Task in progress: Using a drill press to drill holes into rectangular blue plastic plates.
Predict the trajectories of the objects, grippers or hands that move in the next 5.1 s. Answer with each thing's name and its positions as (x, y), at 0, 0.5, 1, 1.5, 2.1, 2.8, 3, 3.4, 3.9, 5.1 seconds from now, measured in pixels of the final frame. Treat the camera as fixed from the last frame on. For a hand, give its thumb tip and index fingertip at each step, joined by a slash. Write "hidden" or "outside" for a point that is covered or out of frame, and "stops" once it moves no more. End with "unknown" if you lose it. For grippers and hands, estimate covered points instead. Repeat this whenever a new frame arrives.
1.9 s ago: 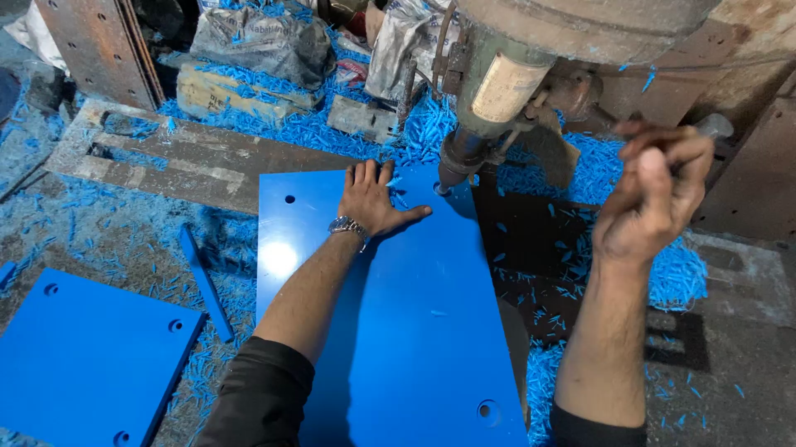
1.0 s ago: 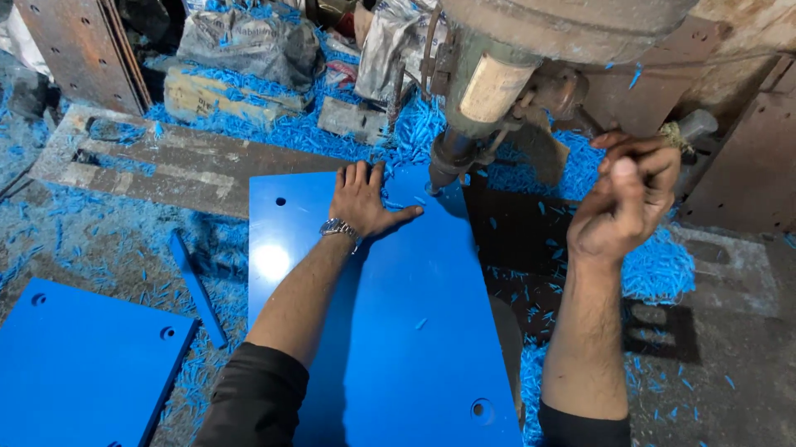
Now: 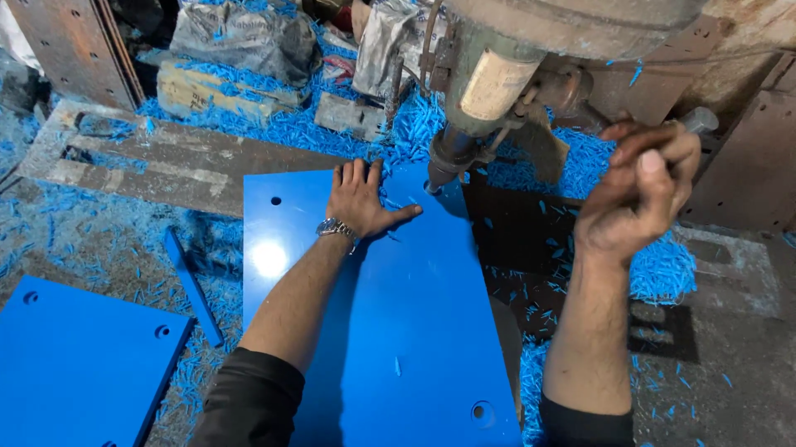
blue plastic plate with corner holes: (372, 305) (373, 306) (378, 308) (375, 300) (370, 288) (291, 306) (287, 306) (305, 354) (348, 312) (367, 299)
drill press feed handle: (595, 115) (594, 115) (564, 114) (573, 87) stops
left hand: (418, 214)/(374, 157) (420, 214)/(375, 158) (422, 218)/(378, 162) (415, 239)/(426, 209) (259, 260)/(248, 231) (102, 337)/(61, 354) (93, 341)/(69, 359) (108, 329)/(113, 324) (182, 272)/(185, 271) (324, 242)/(298, 211)
right hand: (651, 159)/(647, 167) (649, 156)/(642, 166) (560, 138)/(531, 169) (556, 290)/(546, 304) (476, 357)/(502, 349) (423, 302)/(437, 263) (414, 326)/(434, 274) (463, 430)/(463, 384) (493, 401)/(500, 359) (505, 379)/(508, 331)

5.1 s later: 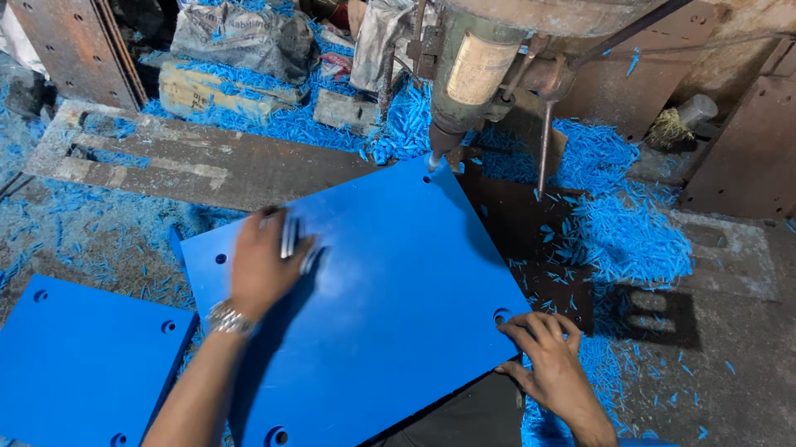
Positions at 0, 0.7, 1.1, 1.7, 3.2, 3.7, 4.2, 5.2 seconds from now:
drill press feed handle: (557, 78) (558, 77) (583, 102) (550, 106) (568, 72) (558, 75) (563, 70) (567, 64)
left hand: (312, 239)/(285, 209) (422, 213)/(383, 158) (423, 212)/(384, 158) (425, 212)/(382, 151) stops
right hand: (497, 373)/(499, 325) (786, 19)/(751, 6) (678, 112)/(690, 136) (536, 201)/(530, 194) (772, 114)/(742, 84) outside outside outside

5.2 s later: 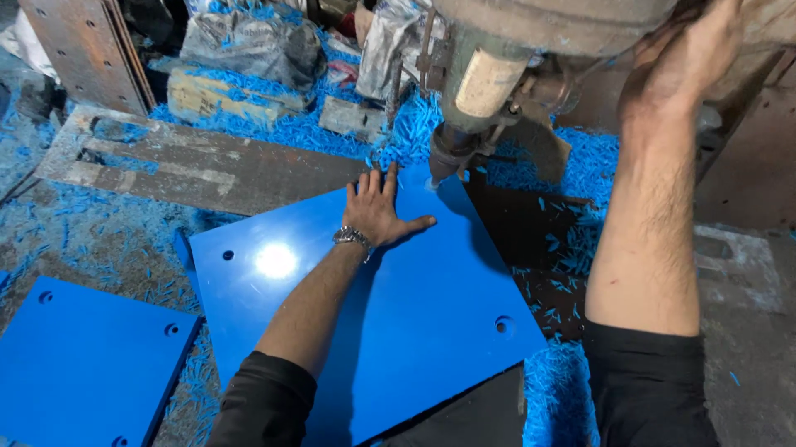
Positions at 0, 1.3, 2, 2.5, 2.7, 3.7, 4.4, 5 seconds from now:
drill press feed handle: (572, 84) (586, 80) (589, 79) (587, 76) (589, 79) (588, 90) stops
right hand: outside/(695, 20) (736, 15)/(686, 45) (725, 35)/(681, 60) (724, 44)/(683, 65) (723, 50)/(672, 91) (710, 79)/(669, 111) (702, 80)/(662, 112) (697, 89)/(656, 114)

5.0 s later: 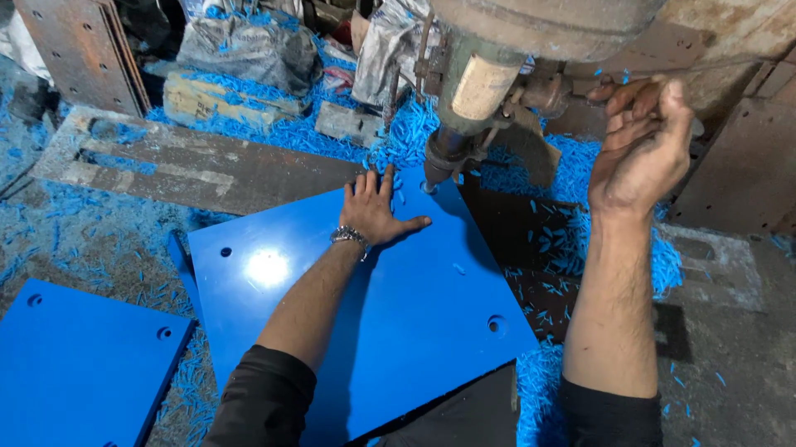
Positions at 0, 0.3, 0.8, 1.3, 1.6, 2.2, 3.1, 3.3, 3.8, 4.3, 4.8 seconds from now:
drill press feed handle: (577, 92) (577, 97) (580, 100) (579, 109) (576, 107) (578, 109) (578, 114) (582, 110) (577, 115) (575, 120) (567, 88)
right hand: (678, 96)/(641, 118) (675, 102)/(639, 131) (642, 106)/(637, 122) (621, 123)/(626, 141) (626, 115)/(627, 140) (637, 122)/(630, 144) (612, 145)/(618, 164) (613, 139)/(623, 160) (607, 147)/(611, 169) (612, 146)/(613, 163) (678, 35)/outside

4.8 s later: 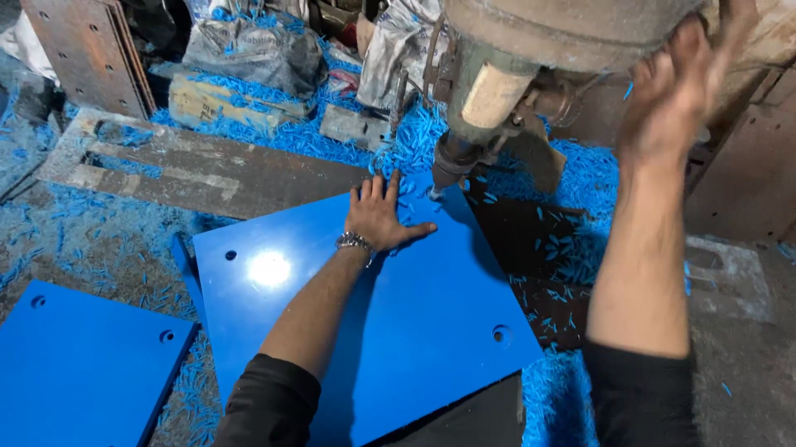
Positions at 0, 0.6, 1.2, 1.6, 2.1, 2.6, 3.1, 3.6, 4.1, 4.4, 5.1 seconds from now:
blue plastic plate with corner holes: (359, 304) (363, 306) (364, 312) (342, 314) (303, 309) (310, 324) (356, 349) (389, 317) stops
drill press feed handle: (573, 94) (577, 111) (577, 111) (577, 111) (577, 111) (577, 111) (577, 111) (577, 111) (577, 111) (577, 111) (568, 145)
left hand: (433, 231)/(392, 169) (436, 237)/(396, 173) outside/(396, 367) outside/(311, 372) (153, 341)/(138, 329) (183, 320)/(176, 330) (234, 323)/(232, 324) (274, 275)/(269, 271) (329, 253)/(296, 222) (422, 224)/(384, 174) (426, 230)/(387, 175)
right hand: (688, 41)/outside (559, 238)/(542, 254) (518, 335)/(533, 323) (496, 359)/(516, 354) (429, 415)/(441, 368) (458, 417)/(444, 371) outside outside/(508, 420) (537, 396)/(553, 366) (749, 134)/(780, 102) (614, 197)/(620, 183)

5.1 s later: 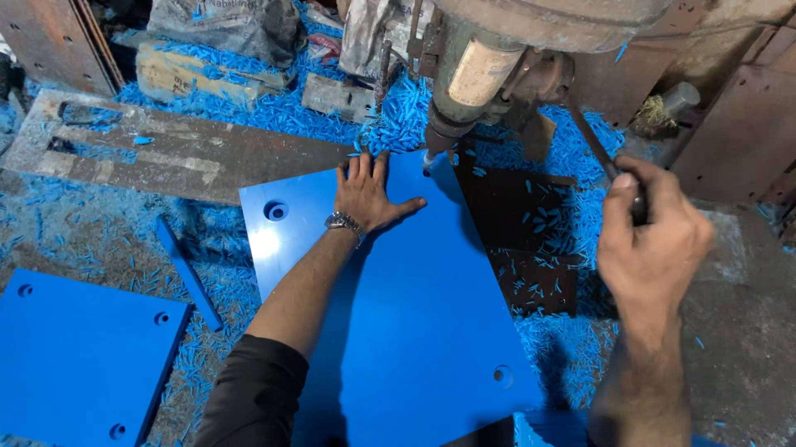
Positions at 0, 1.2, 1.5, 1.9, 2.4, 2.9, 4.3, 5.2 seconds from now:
blue plastic plate with corner holes: (383, 298) (378, 299) (378, 301) (375, 300) (377, 301) (378, 297) (354, 279) (353, 275)
drill press feed handle: (580, 120) (586, 124) (572, 131) (564, 130) (571, 130) (552, 122) (538, 59) (572, 55)
left hand: (422, 206)/(380, 149) (418, 206)/(376, 146) (418, 207)/(377, 147) (417, 207)/(378, 147) (418, 206)/(378, 146) (419, 205)/(380, 144) (404, 212)/(368, 147) (400, 211)/(363, 147)
right hand: (624, 176)/(631, 159) (633, 173)/(630, 158) (590, 208)/(598, 185) (570, 217)/(584, 185) (570, 221)/(585, 189) (525, 218)/(541, 195) outside outside

